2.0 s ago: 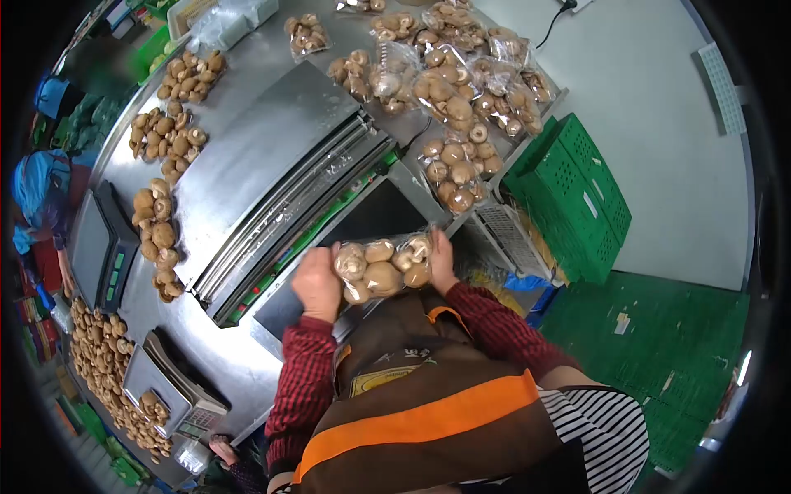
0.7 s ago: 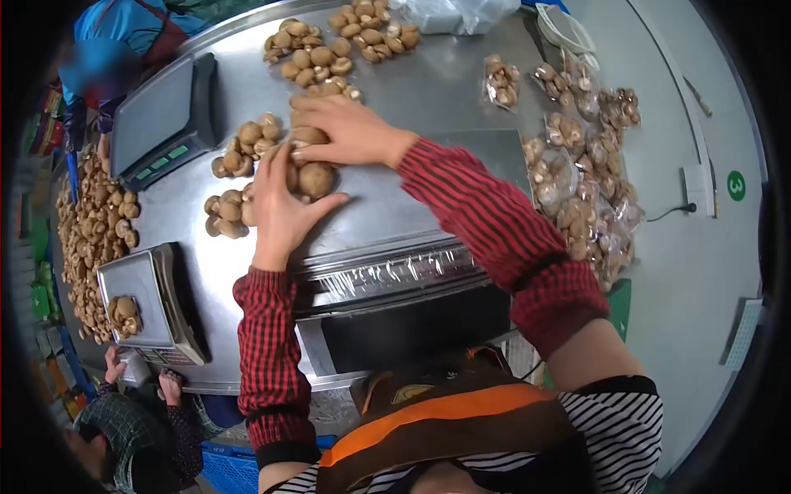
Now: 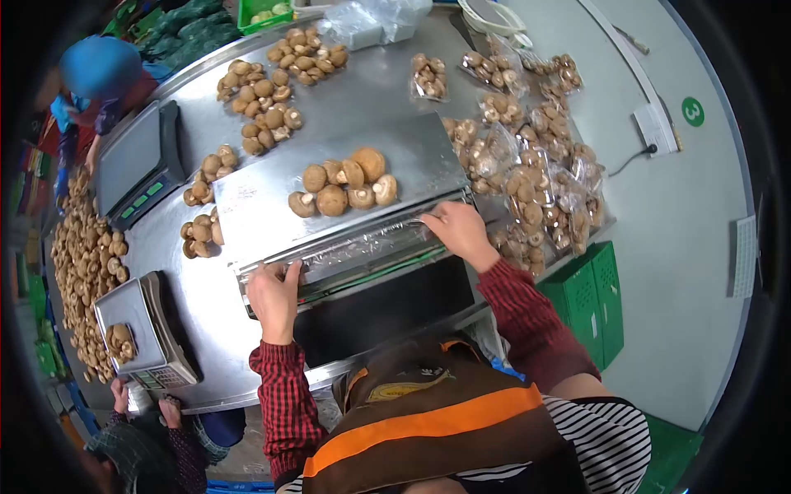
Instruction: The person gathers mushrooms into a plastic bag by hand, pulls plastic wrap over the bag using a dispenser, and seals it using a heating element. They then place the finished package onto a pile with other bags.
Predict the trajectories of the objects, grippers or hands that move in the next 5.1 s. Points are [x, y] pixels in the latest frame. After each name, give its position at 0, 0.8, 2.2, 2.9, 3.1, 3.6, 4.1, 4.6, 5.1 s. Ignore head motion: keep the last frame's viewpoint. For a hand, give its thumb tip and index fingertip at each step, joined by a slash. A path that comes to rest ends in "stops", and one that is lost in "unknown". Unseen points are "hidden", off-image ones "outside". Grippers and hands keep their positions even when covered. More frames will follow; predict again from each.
clear tray of mushrooms: [342, 184] [345, 197] [417, 317] [536, 193] [467, 65] stops
clear tray of mushrooms: [271, 128] [271, 128] [271, 128] [271, 128] [271, 128] [275, 122] [346, 178] [348, 186] [345, 177]
clear plastic wrap: [361, 248] [353, 188] [362, 254] [362, 254] [362, 254] [362, 254] [362, 254] [369, 260] [351, 180]
left hand: [298, 264]/[283, 280] [321, 228]/[290, 175] [407, 290]/[392, 299] [297, 213]/[318, 195] [244, 144]/[228, 130] [264, 150]/[250, 116] [332, 222]/[296, 165] [287, 283]/[281, 311] [332, 215]/[297, 165]
right hand: [425, 217]/[438, 223] [368, 136]/[379, 151] [468, 311]/[466, 306] [563, 207]/[540, 193] [486, 111]/[470, 110] [283, 107]/[305, 107] [380, 159]/[393, 152] [457, 227]/[474, 240] [374, 128]/[375, 140]

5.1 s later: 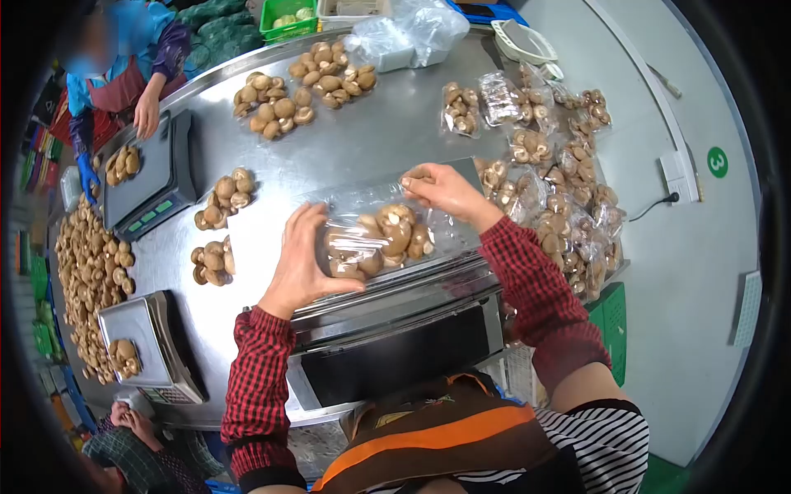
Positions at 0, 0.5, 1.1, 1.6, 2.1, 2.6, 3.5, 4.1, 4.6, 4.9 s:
clear tray of mushrooms: [377, 240] [374, 243] [422, 350] [467, 385] [464, 401] hidden hidden hidden hidden hidden
clear tray of mushrooms: [122, 164] [122, 164] [122, 164] [122, 164] [122, 164] [122, 164] [122, 164] [366, 243] [374, 237] [389, 293]
clear plastic wrap: [377, 228] [377, 234] [412, 326] [383, 289] [383, 289] [383, 289] [385, 296] [361, 221] [369, 238] [396, 298]
left hand: [360, 276]/[323, 218] [320, 267]/[323, 275] [352, 353]/[349, 371] [442, 355]/[436, 361] [429, 385]/[456, 386] [247, 249]/[189, 244] [312, 322]/[298, 334] [336, 259]/[314, 215] [307, 268]/[307, 271] [327, 321]/[324, 344]
right hand: [408, 178]/[406, 188] [432, 214]/[437, 212] [476, 328]/[470, 341] [478, 383]/[469, 372] [501, 378]/[501, 355] [245, 184]/[239, 169] [458, 280]/[472, 280] [404, 173]/[397, 179] [413, 211]/[416, 221] [468, 292]/[458, 301]

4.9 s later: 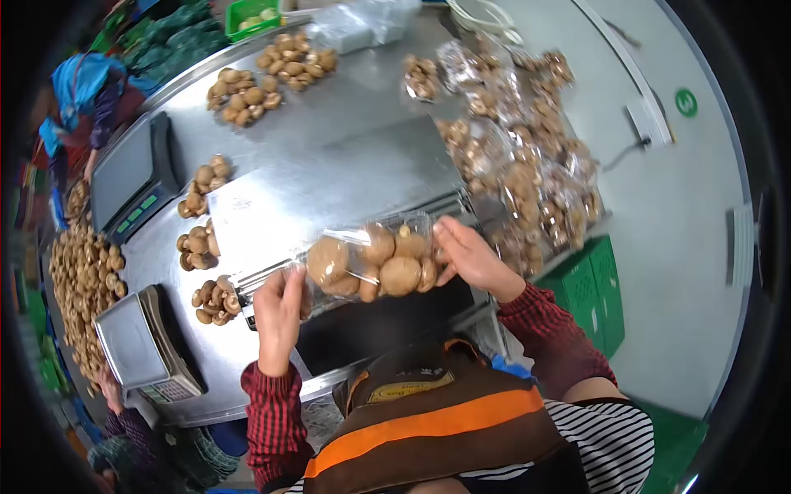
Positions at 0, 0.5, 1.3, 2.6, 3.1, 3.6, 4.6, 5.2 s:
clear tray of mushrooms: [371, 262] [399, 326] [404, 328] hidden hidden hidden hidden hidden
clear tray of mushrooms: [204, 185] [204, 185] [204, 185] [204, 185] [209, 187] [272, 150] [333, 184] [339, 203]
clear plastic wrap: [371, 253] [351, 263] [351, 263] [351, 263] [351, 263] [351, 263] [313, 161] [343, 195]
left hand: [300, 268]/[300, 293] [345, 309]/[339, 322] [368, 306]/[357, 316] [177, 316]/[183, 310] [187, 203]/[183, 199] [234, 170]/[226, 160] [199, 198]/[219, 179] [318, 236]/[281, 186]
right hand: [434, 227]/[427, 240] [479, 313]/[480, 321] [473, 308]/[473, 315] [286, 196]/[276, 201] [205, 160]/[219, 167] [284, 112]/[310, 115] [420, 75]/[396, 85] [378, 157]/[402, 172]

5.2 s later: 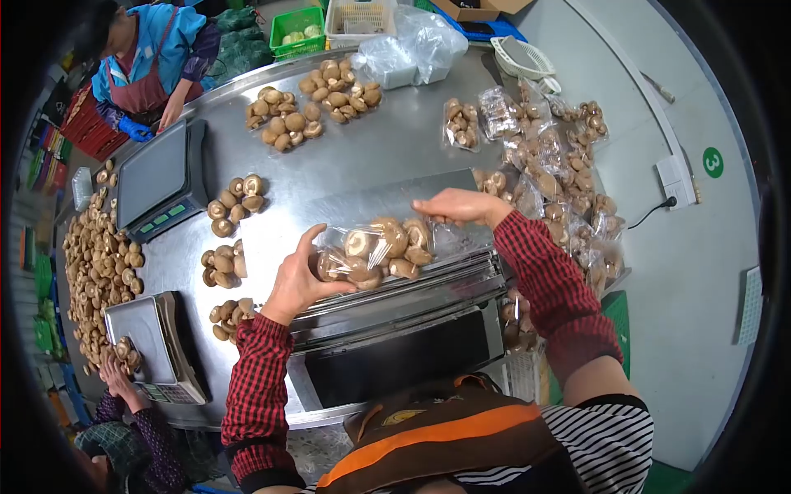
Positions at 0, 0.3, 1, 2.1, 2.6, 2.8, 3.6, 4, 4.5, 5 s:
clear tray of mushrooms: [373, 251] [379, 251] [421, 364] [473, 343] hidden hidden hidden hidden hidden hidden
clear tray of mushrooms: [236, 204] [236, 204] [236, 204] [236, 204] [236, 204] [236, 200] [370, 243] [370, 245] stops
clear plastic wrap: [377, 241] [380, 248] [423, 354] [371, 309] [371, 309] [371, 309] [371, 309] [386, 301] [355, 211] [377, 241]
left hand: [352, 286]/[319, 230] [316, 257]/[327, 261] [368, 365]/[361, 376] [400, 367]/[449, 376] [208, 241]/[194, 221] [226, 229]/[209, 206] [357, 283]/[320, 244] [319, 320]/[304, 328] [297, 204]/[307, 197] [354, 291]/[325, 230]
right hand: [418, 211]/[438, 227] [436, 224]/[436, 222] [484, 352]/[478, 361] [515, 331]/[502, 324] [279, 155]/[281, 161] [247, 175]/[255, 182] [417, 223]/[413, 221] [448, 281]/[462, 283] [431, 148]/[413, 156] [416, 215]/[437, 231]

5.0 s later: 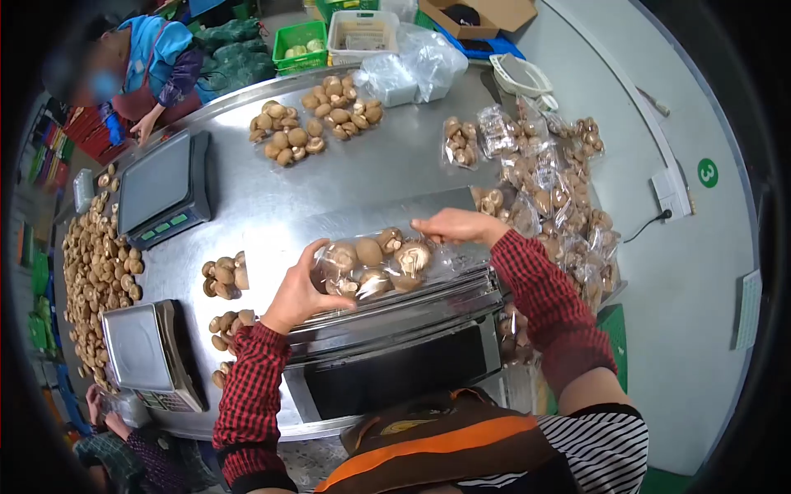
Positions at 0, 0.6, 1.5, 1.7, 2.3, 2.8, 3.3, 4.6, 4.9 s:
clear tray of mushrooms: [373, 266] [394, 309] [445, 436] [441, 462] hidden hidden hidden hidden hidden
clear tray of mushrooms: [225, 275] [225, 275] [225, 275] [225, 275] [225, 275] [239, 279] [213, 258] [368, 260] [368, 260]
clear plastic wrap: [377, 257] [394, 299] [381, 319] [381, 319] [381, 319] [381, 319] [381, 319] [384, 317] [365, 262]
left hand: [355, 305]/[328, 245] [322, 306]/[327, 315] [436, 413]/[432, 411] [435, 460]/[448, 445] [249, 354]/[253, 341] [204, 282]/[208, 278] [183, 272]/[186, 268] [302, 334]/[301, 351] [213, 267]/[232, 279]
right hand: [415, 232]/[436, 247] [478, 271]/[467, 276] [462, 421]/[449, 426] [471, 433]/[458, 423] [530, 249]/[503, 236] [257, 251]/[262, 245] [228, 229]/[235, 231] [462, 294]/[465, 306] [497, 193]/[491, 215]

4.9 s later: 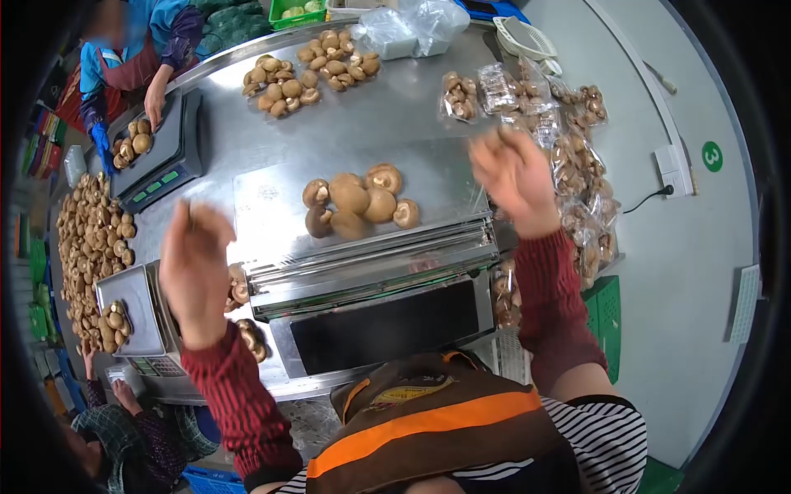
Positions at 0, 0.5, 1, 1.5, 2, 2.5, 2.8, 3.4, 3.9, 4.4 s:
clear tray of mushrooms: [358, 203] [357, 202] [359, 205] [397, 319] [432, 342] [394, 410] [479, 309] hidden hidden hidden
clear tray of mushrooms: [132, 143] [132, 143] [132, 143] [132, 143] [132, 143] [132, 143] [132, 143] [132, 143] [371, 204] [369, 199]
clear plastic wrap: [356, 204] [369, 202] [361, 206] [393, 297] [372, 267] [372, 267] [372, 267] [372, 267] [372, 267] [382, 262]
left hand: [195, 205]/[213, 216] [338, 249]/[313, 181] [297, 221]/[301, 231] [331, 315]/[331, 333] [395, 314]/[389, 318] [379, 389]/[386, 403] [409, 336]/[434, 333] [281, 227]/[206, 203] [365, 246]/[356, 169] [310, 279]/[301, 290]
right hand: [496, 133]/[490, 154] [404, 153]/[412, 173] [422, 179]/[417, 188] [471, 309]/[463, 317] [468, 338]/[468, 334] [492, 388]/[474, 373] [523, 303]/[513, 294] [257, 156]/[250, 133] [383, 185]/[403, 155] [458, 242]/[465, 249]

